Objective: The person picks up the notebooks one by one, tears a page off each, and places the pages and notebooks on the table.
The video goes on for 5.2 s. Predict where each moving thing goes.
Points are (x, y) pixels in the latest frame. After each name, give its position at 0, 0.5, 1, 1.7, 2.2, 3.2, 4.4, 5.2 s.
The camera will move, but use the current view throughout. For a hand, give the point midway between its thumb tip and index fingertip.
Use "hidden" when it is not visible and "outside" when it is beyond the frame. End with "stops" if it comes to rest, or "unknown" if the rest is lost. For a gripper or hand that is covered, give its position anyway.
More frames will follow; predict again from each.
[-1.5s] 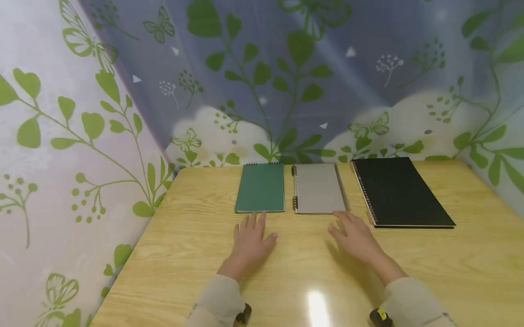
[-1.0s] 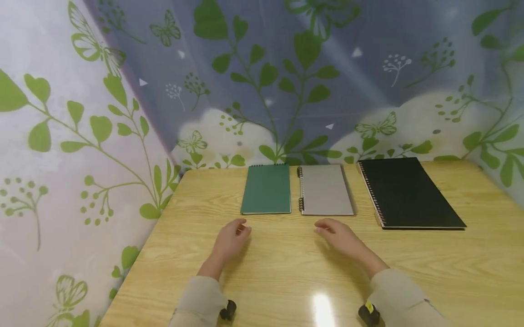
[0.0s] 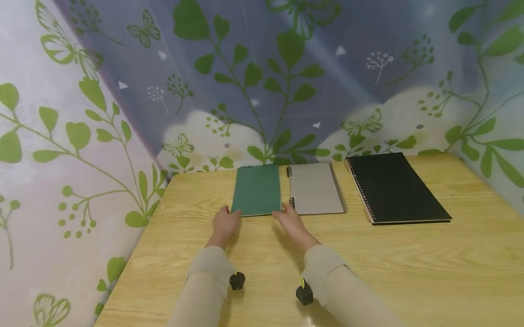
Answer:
green spiral notebook: (257, 190) (257, 191) (258, 192) (255, 197) (249, 208) (248, 249) stops
left hand: (235, 206) (235, 200) (236, 204) (237, 208) (231, 221) (224, 262) (212, 240) (222, 218)
right hand: (278, 205) (278, 202) (278, 203) (276, 205) (272, 219) (269, 261) (271, 247) (265, 251)

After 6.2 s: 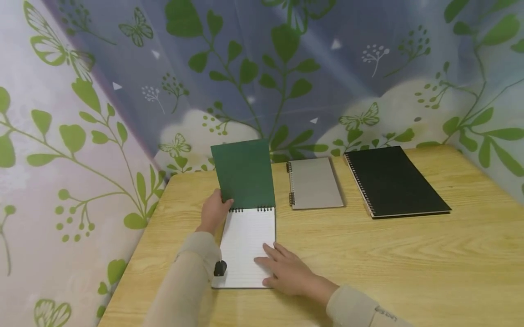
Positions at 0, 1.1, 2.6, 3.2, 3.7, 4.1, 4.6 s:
white lined notebook page: (246, 247) (246, 247) (249, 245) (249, 245) (249, 240) (244, 232) (239, 222)
left hand: (230, 195) (238, 198) (255, 246) (240, 258) (234, 251) (228, 231) (218, 222)

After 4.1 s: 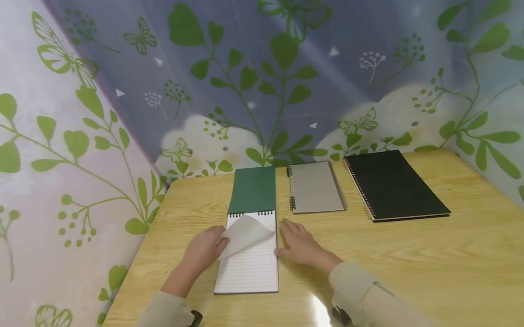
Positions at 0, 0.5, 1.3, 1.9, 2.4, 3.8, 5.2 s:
white lined notebook page: (246, 234) (240, 225) (230, 224) (230, 224) (229, 223) (224, 222) (208, 220)
left hand: (229, 235) (220, 226) (209, 223) (211, 224) (209, 226) (205, 226) (188, 226)
right hand: (277, 231) (272, 215) stops

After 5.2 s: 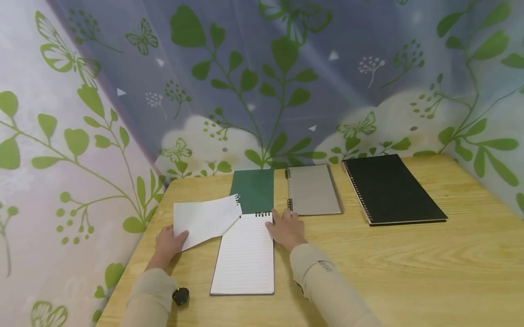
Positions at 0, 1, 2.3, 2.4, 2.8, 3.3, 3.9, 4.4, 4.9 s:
white lined notebook page: (206, 221) (198, 217) (172, 207) (176, 204) (198, 220) (199, 230) (199, 229) (185, 234) (185, 234)
left hand: (186, 226) (180, 226) (163, 221) (167, 219) (188, 236) (197, 251) (203, 247) (210, 213) (234, 197)
right hand: (270, 213) (269, 213) (269, 212) (270, 212) (270, 212) (270, 213) (270, 207) (268, 215) (259, 252)

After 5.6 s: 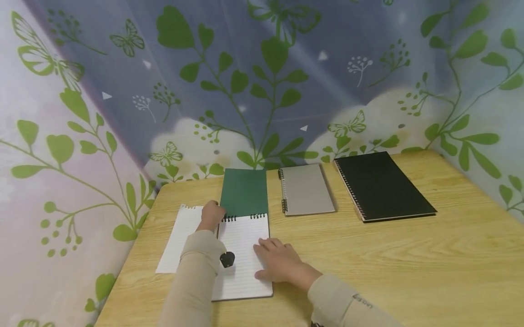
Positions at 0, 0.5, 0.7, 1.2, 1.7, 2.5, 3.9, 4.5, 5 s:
green spiral notebook: (243, 233) (243, 231) (242, 230) (239, 250) (239, 250) (231, 246) stops
left hand: (222, 204) (225, 201) (224, 202) (221, 211) (225, 224) (235, 229) (283, 195) (295, 199) (290, 202)
right hand: (255, 254) (255, 254) (254, 252) (255, 249) (256, 250) (267, 247) (332, 193) (330, 197) (331, 198)

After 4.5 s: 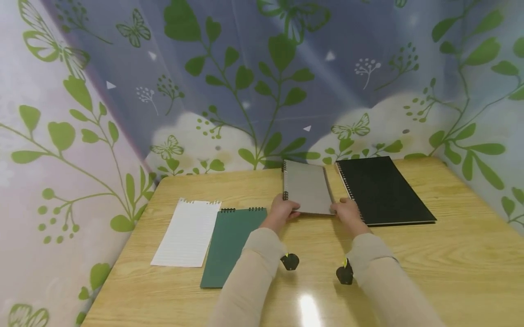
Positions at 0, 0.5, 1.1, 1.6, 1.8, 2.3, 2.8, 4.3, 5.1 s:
gray spiral notebook: (309, 188) (308, 188) (304, 223) (301, 226) (301, 226) (301, 223) (299, 224) (286, 226) (292, 227)
left hand: (295, 199) (289, 202) (286, 233) (286, 239) (286, 237) (284, 213) (283, 197) (226, 226) (268, 208)
right hand: (330, 199) (331, 200) (326, 227) (325, 229) (325, 229) (318, 209) (283, 221) (311, 220) (314, 214)

